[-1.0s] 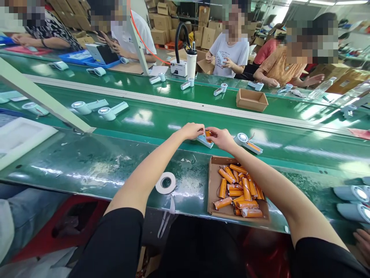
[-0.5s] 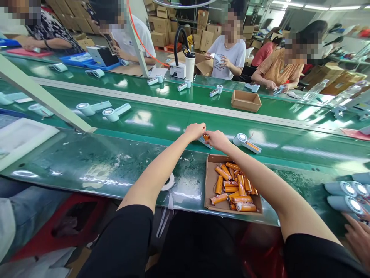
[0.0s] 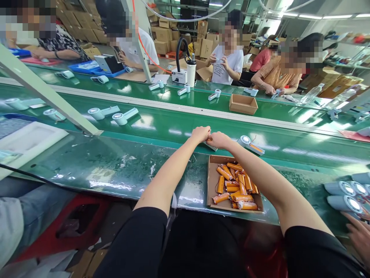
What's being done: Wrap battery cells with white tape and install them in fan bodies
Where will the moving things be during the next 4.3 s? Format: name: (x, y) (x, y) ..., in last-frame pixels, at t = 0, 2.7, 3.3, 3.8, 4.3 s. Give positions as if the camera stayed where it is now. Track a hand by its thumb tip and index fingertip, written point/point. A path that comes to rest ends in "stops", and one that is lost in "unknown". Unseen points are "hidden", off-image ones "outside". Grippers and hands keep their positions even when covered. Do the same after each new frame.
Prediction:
white tape roll: (170, 181) (170, 181) (179, 197) (168, 187) (196, 200)
light blue fan body: (208, 143) (227, 140) (241, 154) stops
orange battery cell: hidden (233, 143) (247, 156) stops
orange battery cell: hidden hidden hidden (222, 171) (228, 186)
left hand: (208, 133)/(208, 133) (156, 186)/(161, 171) (175, 208)/(179, 202) (165, 197)/(172, 192) (189, 208)/(201, 205)
right hand: (208, 141)/(208, 142) (229, 141)/(229, 144) (183, 229)/(184, 231) (225, 175)/(225, 170) (227, 197)/(219, 183)

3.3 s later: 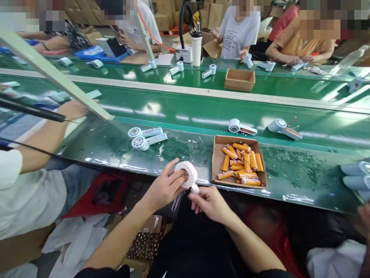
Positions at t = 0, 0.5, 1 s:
white tape roll: (186, 175) (175, 166) (200, 177)
orange battery cell: hidden (227, 151) (230, 162)
left hand: (181, 181)/(185, 177) (172, 173)/(178, 169) (193, 182)/(204, 180)
right hand: (188, 198)/(190, 200) (229, 155)/(230, 151) (228, 172)/(222, 160)

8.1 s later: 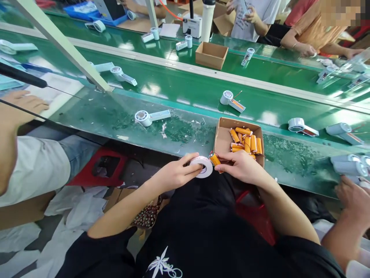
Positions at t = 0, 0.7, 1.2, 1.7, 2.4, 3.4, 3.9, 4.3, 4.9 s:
white tape roll: (201, 166) (204, 177) (187, 145) (187, 145) (187, 145) (183, 149) (155, 143) (187, 150) (199, 160)
light blue fan body: (151, 117) (151, 117) (162, 113) (212, 103) (216, 103) (234, 98) stops
orange battery cell: (216, 161) (284, 130) (284, 147) (233, 93) (220, 104) (242, 97) stops
orange battery cell: hidden hidden hidden hidden hidden hidden hidden (230, 138) (224, 151)
left hand: (193, 171)/(201, 171) (200, 178)/(205, 175) (162, 116)/(164, 116) (209, 106)/(209, 106) (218, 98)/(216, 100) (181, 156)/(184, 153) (162, 151)/(169, 142) (182, 158)/(192, 154) (191, 163)/(203, 160)
right hand: (215, 168)/(211, 163) (263, 139)/(277, 130) (275, 152)/(297, 145) (230, 97)/(235, 94) (216, 109)/(216, 105) (216, 183)/(213, 163) (213, 168)/(209, 164) (227, 136)/(221, 126) (222, 155)/(218, 141)

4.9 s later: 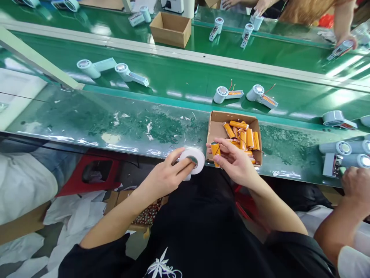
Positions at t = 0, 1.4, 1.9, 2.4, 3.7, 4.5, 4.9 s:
white tape roll: (192, 161) (161, 138) (162, 142) (162, 142) (157, 139) (169, 156) (178, 160)
light blue fan body: (131, 75) (131, 75) (168, 85) (194, 92) (239, 95) stops
orange battery cell: (216, 154) hidden hidden (220, 82) (248, 98) stops
orange battery cell: hidden hidden hidden hidden hidden (227, 129) (234, 124)
left hand: (181, 168)/(194, 164) (156, 123)/(156, 121) unknown

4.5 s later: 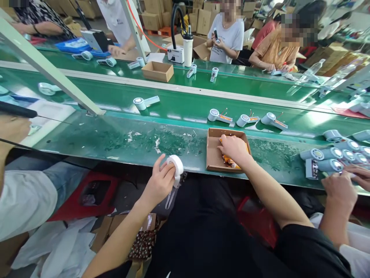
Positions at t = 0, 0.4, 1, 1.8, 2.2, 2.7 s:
white tape roll: (174, 166) (183, 168) (198, 177) (200, 176) (175, 161) (175, 161)
light blue fan body: (145, 103) (145, 103) (145, 103) (145, 103) (145, 103) (193, 109)
orange battery cell: (222, 141) (227, 136) (210, 165) (220, 162) (265, 158) (261, 132)
left hand: (172, 174)/(179, 170) (179, 177)/(187, 174) (192, 183)/(200, 179) (205, 187)/(207, 180) (169, 123)/(168, 125) (189, 119)/(192, 121)
right hand: (219, 146)/(221, 143) (220, 140)/(222, 134) (211, 174)/(209, 173) (219, 159)/(224, 154) (255, 160)/(277, 152) (249, 135)/(267, 125)

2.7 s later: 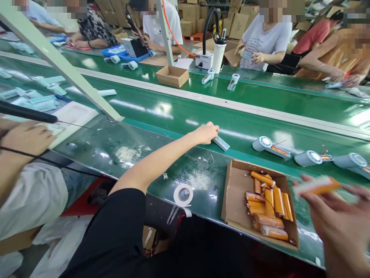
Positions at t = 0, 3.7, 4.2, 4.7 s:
light blue fan body: (217, 138) (262, 151) stops
orange battery cell: (318, 186) (273, 157) stops

